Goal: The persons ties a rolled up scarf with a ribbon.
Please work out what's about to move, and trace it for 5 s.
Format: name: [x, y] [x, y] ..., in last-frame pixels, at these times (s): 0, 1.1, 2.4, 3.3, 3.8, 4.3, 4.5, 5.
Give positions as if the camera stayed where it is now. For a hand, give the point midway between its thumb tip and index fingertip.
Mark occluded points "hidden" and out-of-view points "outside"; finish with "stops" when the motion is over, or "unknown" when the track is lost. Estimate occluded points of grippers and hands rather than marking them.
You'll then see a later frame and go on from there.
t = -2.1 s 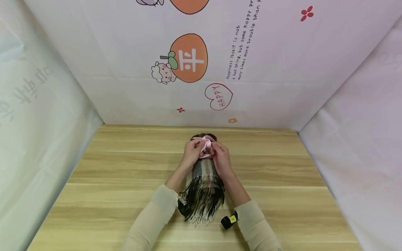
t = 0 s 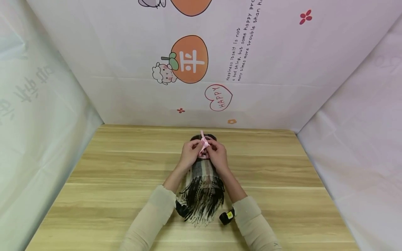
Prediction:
right hand: [209, 144] [214, 141] [219, 142] [221, 136] [223, 139] stops

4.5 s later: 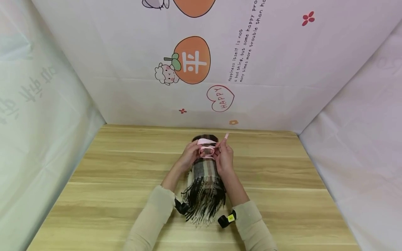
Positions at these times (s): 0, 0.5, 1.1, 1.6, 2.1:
pink ribbon: [207, 147] [210, 149] [208, 148] [206, 153] [207, 155]
left hand: [207, 146] [206, 146] [201, 145] [192, 146] [184, 150]
right hand: [225, 142] [226, 143] [228, 142] [235, 146] [241, 151]

